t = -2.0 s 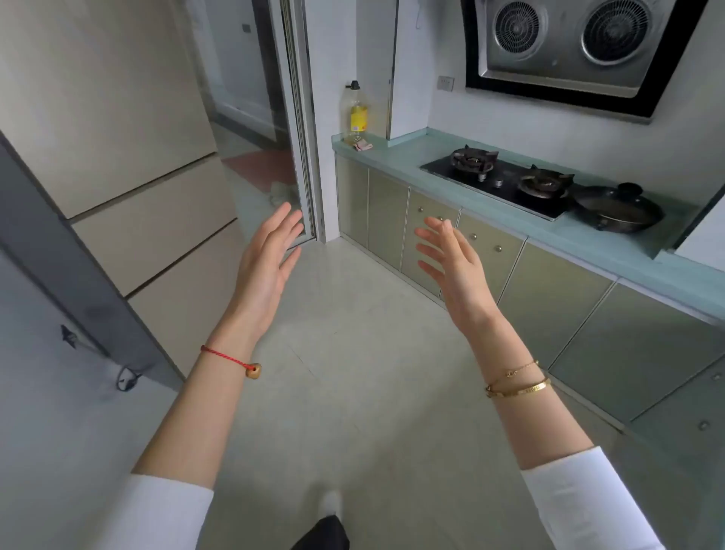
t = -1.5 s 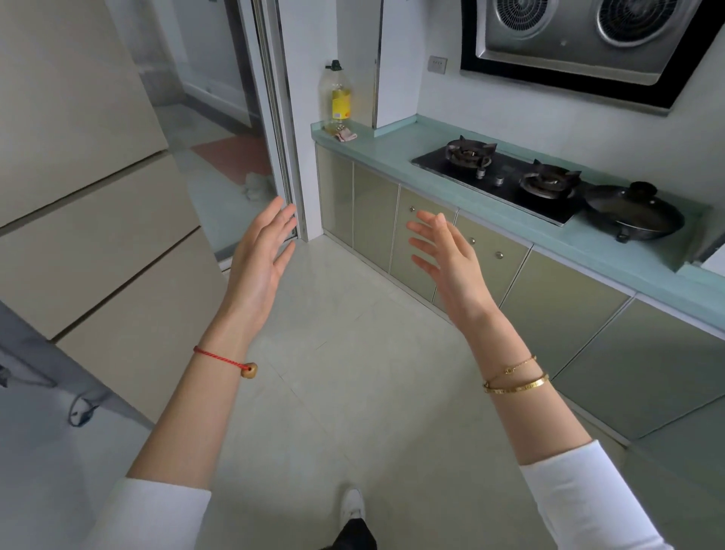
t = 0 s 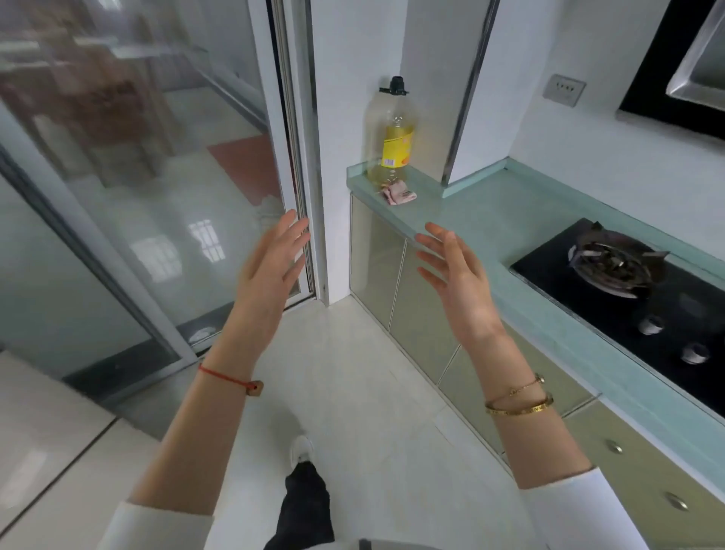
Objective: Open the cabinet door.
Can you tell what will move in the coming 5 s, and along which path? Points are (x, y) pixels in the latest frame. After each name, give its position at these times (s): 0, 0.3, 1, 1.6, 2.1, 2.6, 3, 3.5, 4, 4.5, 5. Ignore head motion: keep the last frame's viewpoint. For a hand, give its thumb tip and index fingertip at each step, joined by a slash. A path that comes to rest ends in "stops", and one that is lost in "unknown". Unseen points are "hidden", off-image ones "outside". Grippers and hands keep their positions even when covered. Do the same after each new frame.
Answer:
left-hinged pale green cabinet door: (375, 261) (375, 261) (375, 261) (375, 261) (375, 261) (375, 261) (375, 261) (368, 273) (345, 269) (330, 264) (330, 262)
left hand: (291, 233)/(296, 218) (294, 151)/(301, 144) (342, 120)/(350, 117) (346, 137)/(356, 135) (358, 210)/(366, 208) (389, 234)/(394, 226) (395, 236)/(402, 230) (366, 249)/(370, 235) (324, 258)/(320, 246) (288, 240)/(282, 229) (287, 238)/(278, 223)
right hand: (447, 234)/(426, 227) (402, 169)/(391, 166) (408, 131)/(402, 131) (396, 160)/(394, 161) (389, 233)/(387, 229) (399, 244)/(403, 238) (403, 243)/(411, 237) (375, 246)/(375, 243) (320, 239)/(323, 239) (285, 226)/(282, 218) (279, 222)/(276, 208)

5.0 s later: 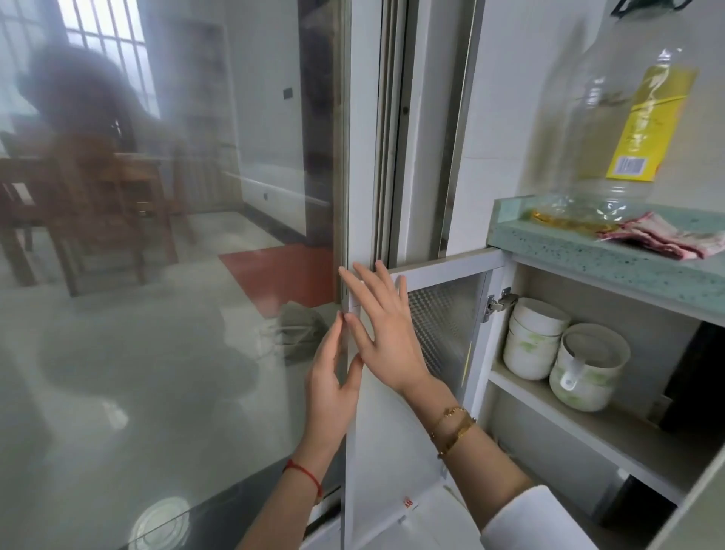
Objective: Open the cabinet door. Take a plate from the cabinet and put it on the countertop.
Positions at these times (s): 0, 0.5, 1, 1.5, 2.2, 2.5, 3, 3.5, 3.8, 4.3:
left-hinged pale green cabinet door: (410, 414) (408, 380) stops
right-hinged pale green cabinet door: (702, 516) (702, 516) outside outside outside outside outside hidden hidden hidden
left hand: (364, 357)/(344, 314) (558, 398)/(562, 371) outside outside unknown
right hand: (350, 307)/(346, 268) (630, 381)/(626, 358) outside outside unknown

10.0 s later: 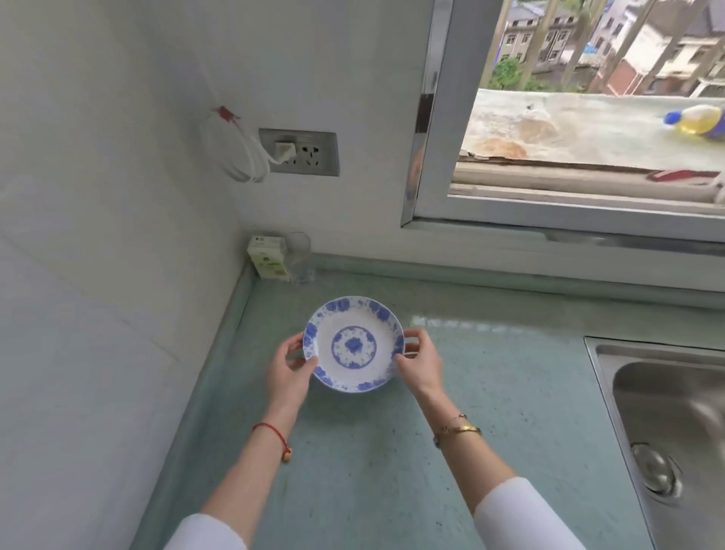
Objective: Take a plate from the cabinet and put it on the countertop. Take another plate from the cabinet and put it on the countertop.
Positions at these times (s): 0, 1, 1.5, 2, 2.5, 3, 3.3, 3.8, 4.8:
left hand: (317, 359)/(305, 337) (296, 367)/(285, 347) outside unknown
right hand: (398, 354)/(402, 337) (388, 362)/(390, 350) outside unknown

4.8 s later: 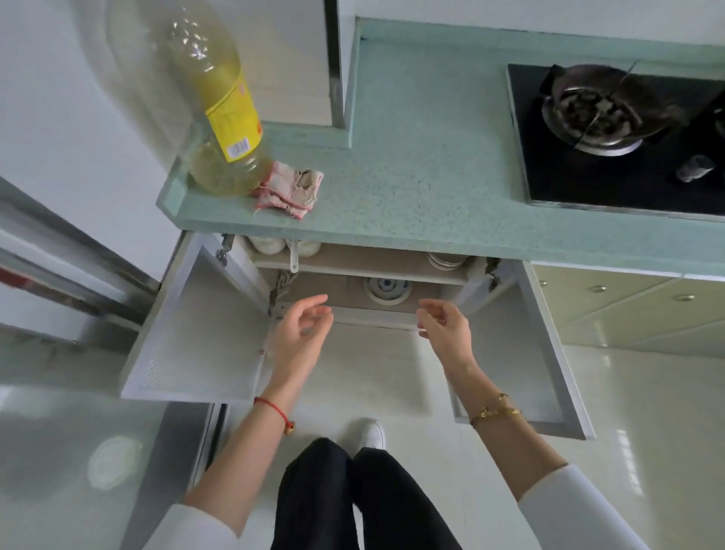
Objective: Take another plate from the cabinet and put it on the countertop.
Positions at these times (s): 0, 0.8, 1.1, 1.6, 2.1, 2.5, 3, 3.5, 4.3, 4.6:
blue and white floral plate: (387, 288) (387, 288) (385, 285) (384, 288) (387, 314) (423, 312) (636, 358) outside hidden hidden
left hand: (330, 315)/(329, 299) (367, 292)/(365, 289) (370, 284)/(369, 279) (371, 290)/(373, 285) (365, 318)/(366, 304) (381, 319)/(386, 293) (501, 329)/(534, 276) outside outside outside
right hand: (422, 313)/(420, 304) (403, 296)/(404, 294) (407, 289)/(408, 287) (404, 294)/(406, 287) (406, 327)/(412, 318) (455, 339)/(461, 324) (659, 446)/(687, 410) outside unknown

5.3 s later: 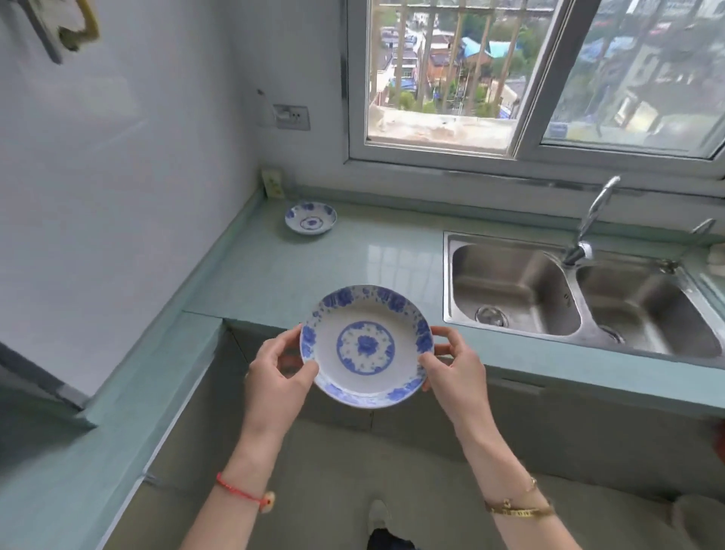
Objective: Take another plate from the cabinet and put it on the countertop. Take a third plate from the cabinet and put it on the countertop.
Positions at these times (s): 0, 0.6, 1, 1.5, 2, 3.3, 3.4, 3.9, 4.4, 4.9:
blue and white floral plate: (366, 346) (360, 224) (379, 226) (388, 232) (384, 234) (384, 234) hidden hidden hidden hidden
left hand: (313, 365)/(308, 325) (330, 227)/(328, 210) (355, 225)/(353, 214) (366, 230)/(363, 221) (360, 215)/(354, 213) (281, 496)/(239, 499) outside unknown
right hand: (423, 352)/(420, 332) (390, 224)/(392, 217) (402, 230)/(404, 225) (406, 234)/(412, 229) (410, 229)/(417, 230) (294, 377)/(276, 381) (282, 476)/(257, 487) unknown

